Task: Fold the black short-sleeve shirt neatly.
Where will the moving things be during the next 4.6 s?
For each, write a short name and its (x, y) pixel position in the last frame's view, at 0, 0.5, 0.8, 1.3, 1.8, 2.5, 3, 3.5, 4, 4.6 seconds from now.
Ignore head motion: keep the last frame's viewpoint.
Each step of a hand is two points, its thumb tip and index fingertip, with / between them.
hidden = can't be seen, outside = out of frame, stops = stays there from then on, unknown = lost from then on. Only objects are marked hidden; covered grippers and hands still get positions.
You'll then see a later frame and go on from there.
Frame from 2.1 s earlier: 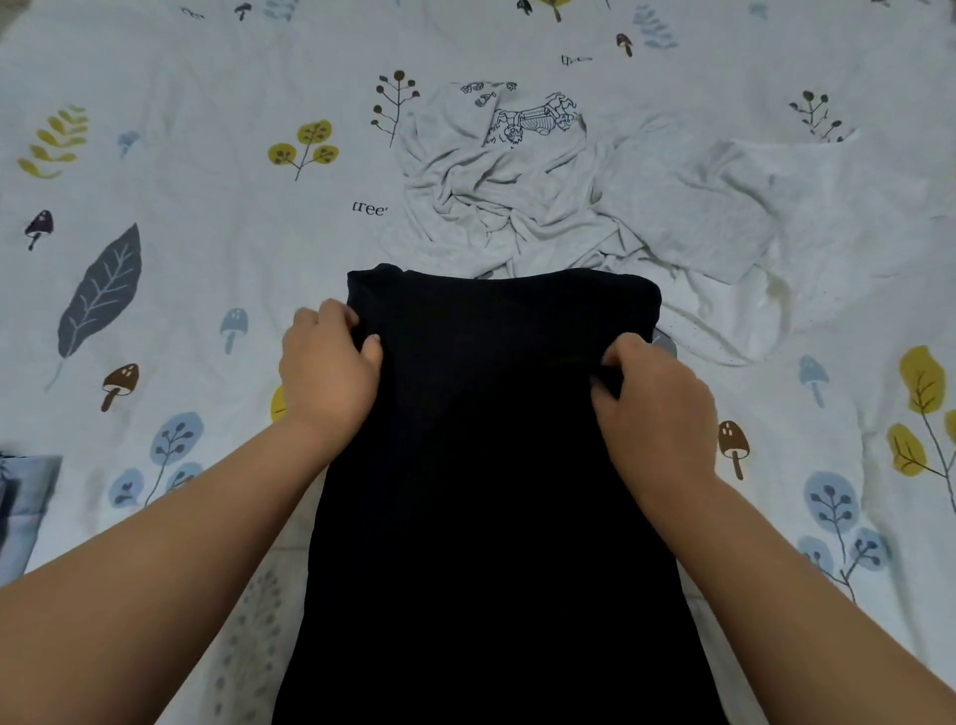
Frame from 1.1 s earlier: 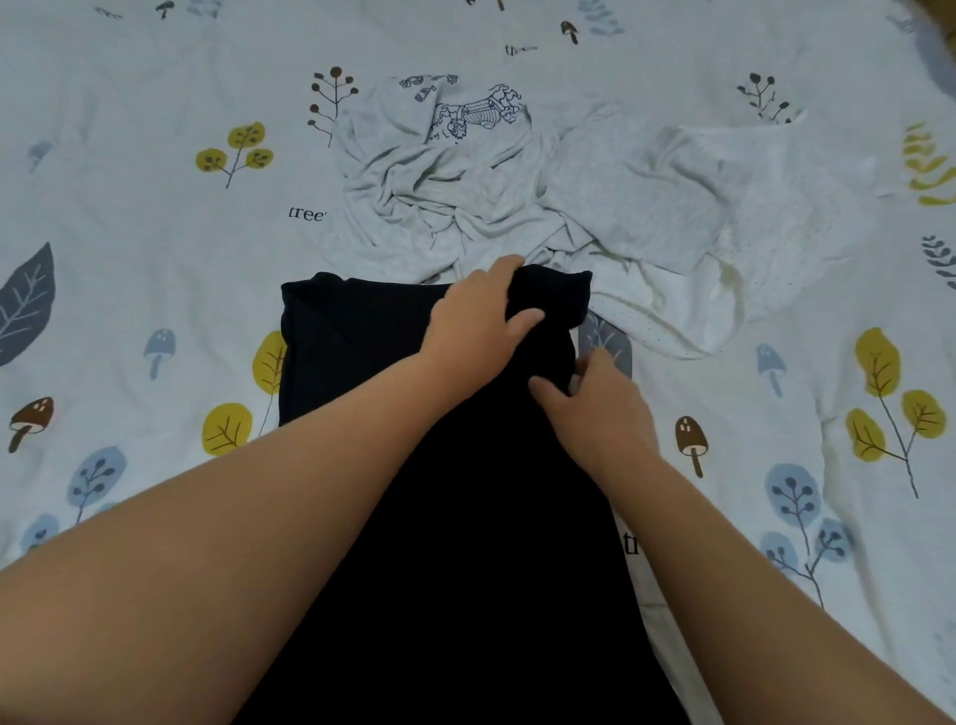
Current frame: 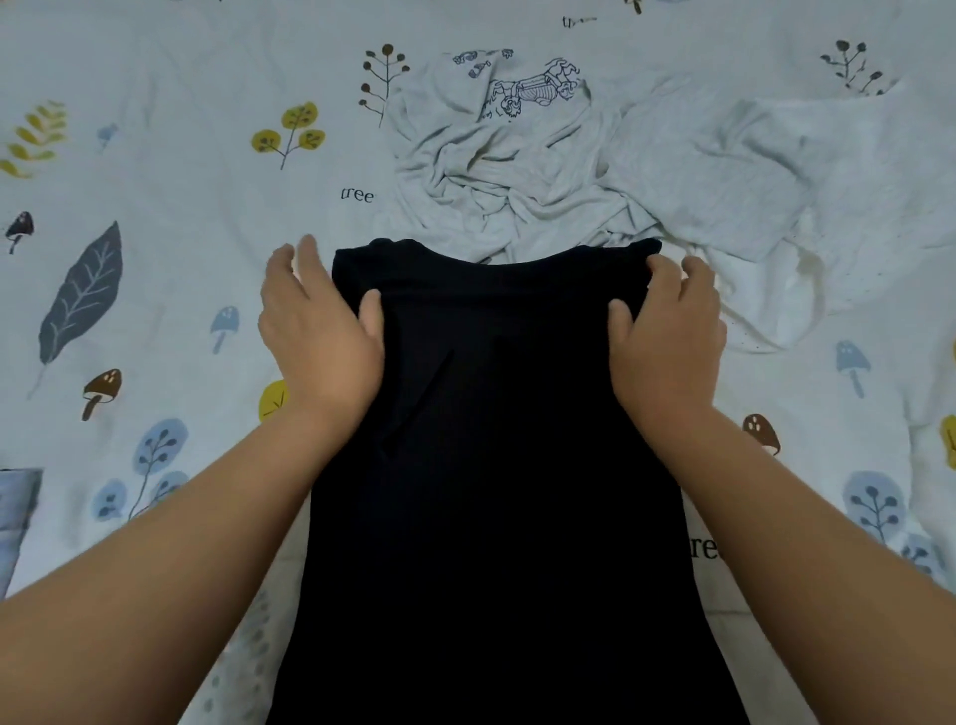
black short-sleeve shirt: (500, 516) (501, 560) (496, 589) outside (497, 714) (500, 662) (492, 525) (486, 432) (492, 431) (492, 610)
left hand: (369, 289)/(306, 244) (401, 413)/(363, 357) (335, 587)/(307, 540) outside outside outside (390, 526)/(415, 529) (380, 325)/(400, 296) (405, 455)/(349, 431) (335, 622)/(314, 561)
right hand: (622, 299)/(653, 260) (576, 412)/(600, 349) (654, 635)/(687, 561) outside outside outside (594, 567)/(584, 573) (600, 343)/(601, 318) (589, 453)/(633, 420) (632, 638)/(662, 527)

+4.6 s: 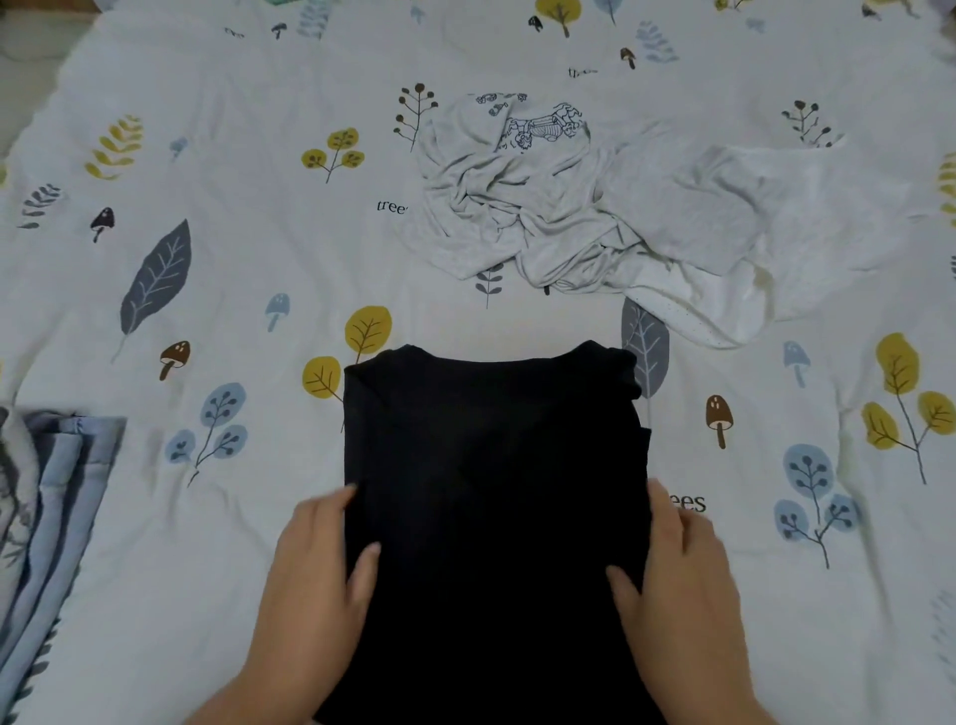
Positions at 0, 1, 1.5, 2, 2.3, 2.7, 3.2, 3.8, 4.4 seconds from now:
black short-sleeve shirt: (497, 538) (491, 525) (491, 534) (491, 537) (490, 531) (495, 451) (486, 439) (483, 456) outside
left hand: (370, 545)/(353, 498) (370, 402)/(355, 361) (370, 458)/(352, 407) (353, 705)/(409, 616) (358, 608)/(398, 608) (372, 352)/(369, 354) (399, 408)/(380, 365) (404, 425)/(384, 399) (102, 537)/(68, 475)
right hand: (609, 563)/(635, 477) (598, 380)/(628, 353) (581, 472)/(594, 427) (617, 716)/(580, 605) (633, 641)/(602, 616) (629, 362)/(622, 355) (563, 425)/(583, 377) (583, 440)/(603, 401) (475, 502)/(475, 427)

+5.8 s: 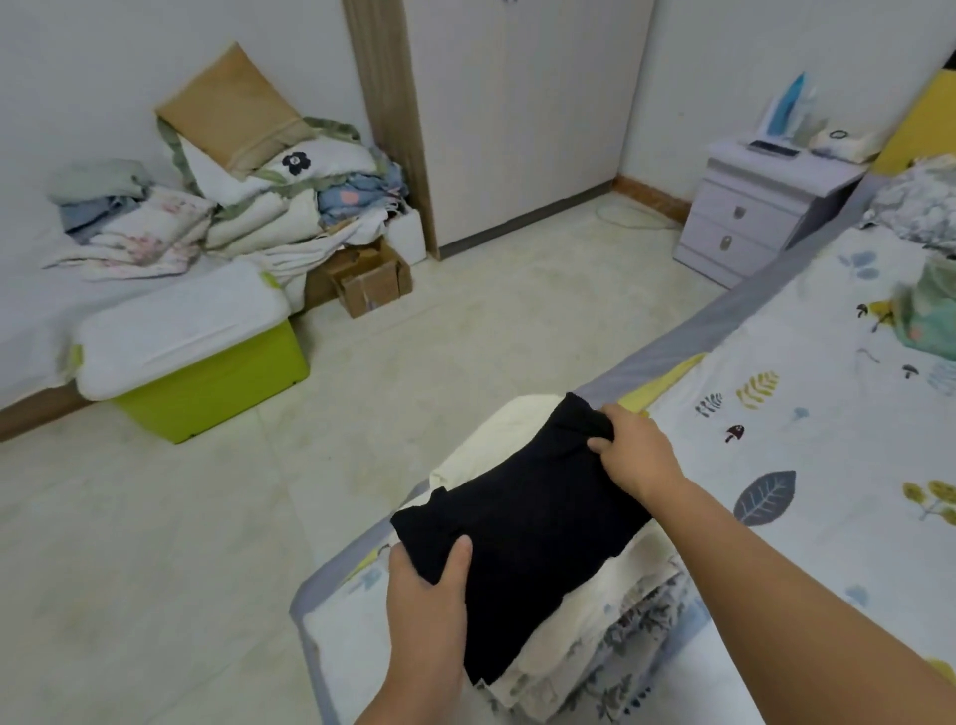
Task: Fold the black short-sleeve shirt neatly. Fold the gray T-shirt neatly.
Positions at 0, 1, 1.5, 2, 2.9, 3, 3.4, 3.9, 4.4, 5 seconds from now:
black short-sleeve shirt: (520, 526) (542, 479) (590, 545) (590, 545) hidden hidden hidden hidden hidden hidden
left hand: (465, 531)/(443, 510) (516, 509)/(513, 473) (888, 700)/(857, 631) outside outside outside outside outside unknown
right hand: (592, 433)/(594, 418) (587, 475)/(598, 445) outside/(909, 705) outside outside outside outside outside unknown

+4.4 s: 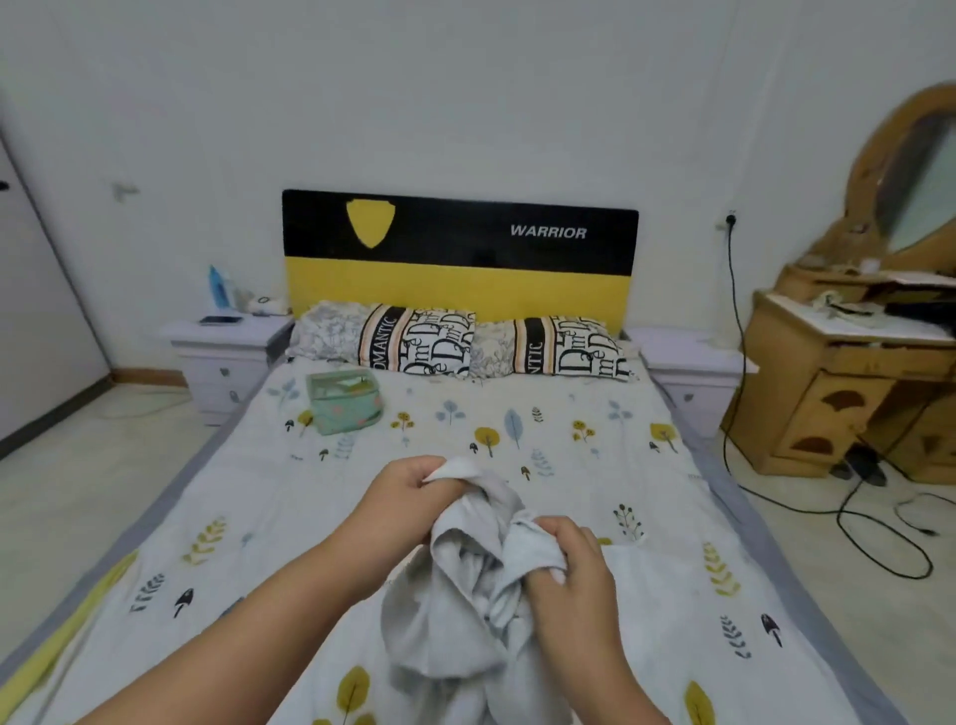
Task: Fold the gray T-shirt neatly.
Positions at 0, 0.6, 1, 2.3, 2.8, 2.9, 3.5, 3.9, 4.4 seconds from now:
gray cartoon-print T-shirt: (471, 598) (536, 561) (573, 592) outside outside outside outside outside outside
left hand: (464, 479)/(455, 508) (469, 376)/(500, 399) (512, 552)/(478, 642) unknown
right hand: (521, 545)/(511, 534) (709, 537)/(631, 500) unknown

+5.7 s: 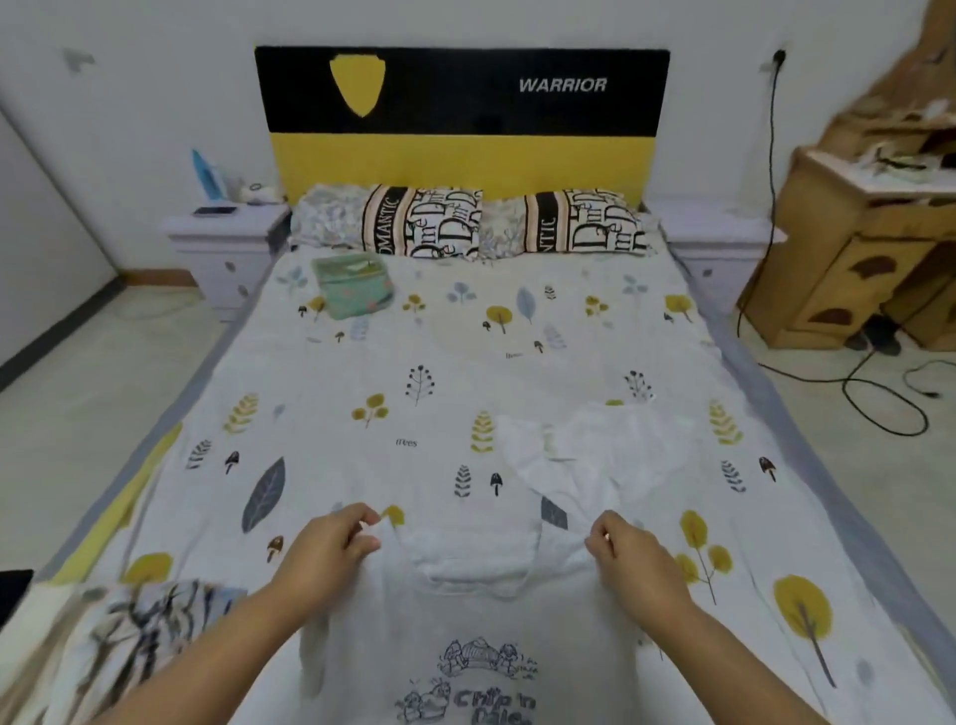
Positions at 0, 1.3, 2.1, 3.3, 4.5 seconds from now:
gray cartoon-print T-shirt: (475, 673) (477, 626) (478, 647) (483, 655) outside
left hand: (374, 536)/(381, 531) (378, 529)/(370, 535) (347, 583)/(339, 583) (372, 496)/(367, 491) outside
right hand: (589, 527)/(596, 541) (562, 516)/(563, 509) (591, 577)/(588, 572) (582, 493)/(590, 485) outside

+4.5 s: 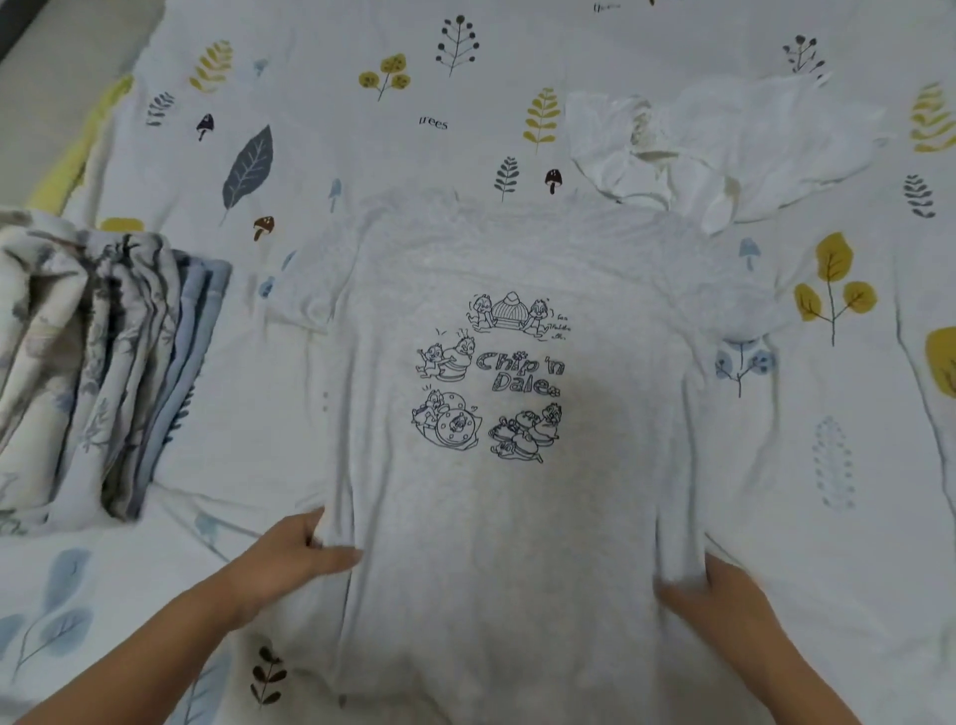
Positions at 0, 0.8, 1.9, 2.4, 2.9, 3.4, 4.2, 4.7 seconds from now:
gray cartoon-print T-shirt: (515, 433) (506, 447) (506, 402) (495, 363) (513, 387) (494, 374) (498, 373) (475, 367)
left hand: (363, 556)/(356, 552) (261, 590)/(272, 545) (287, 256)/(282, 274) (448, 274)/(447, 275) (407, 340)/(369, 292) (371, 352)/(353, 347) (344, 329)/(336, 337) (292, 327)/(289, 340)
right hand: (653, 594)/(672, 567) (723, 642)/(735, 592) (530, 350)/(520, 337) (517, 320)/(504, 311) (425, 326)/(427, 301) (482, 253)/(480, 257) (423, 232)/(440, 221) (377, 200)/(388, 189)

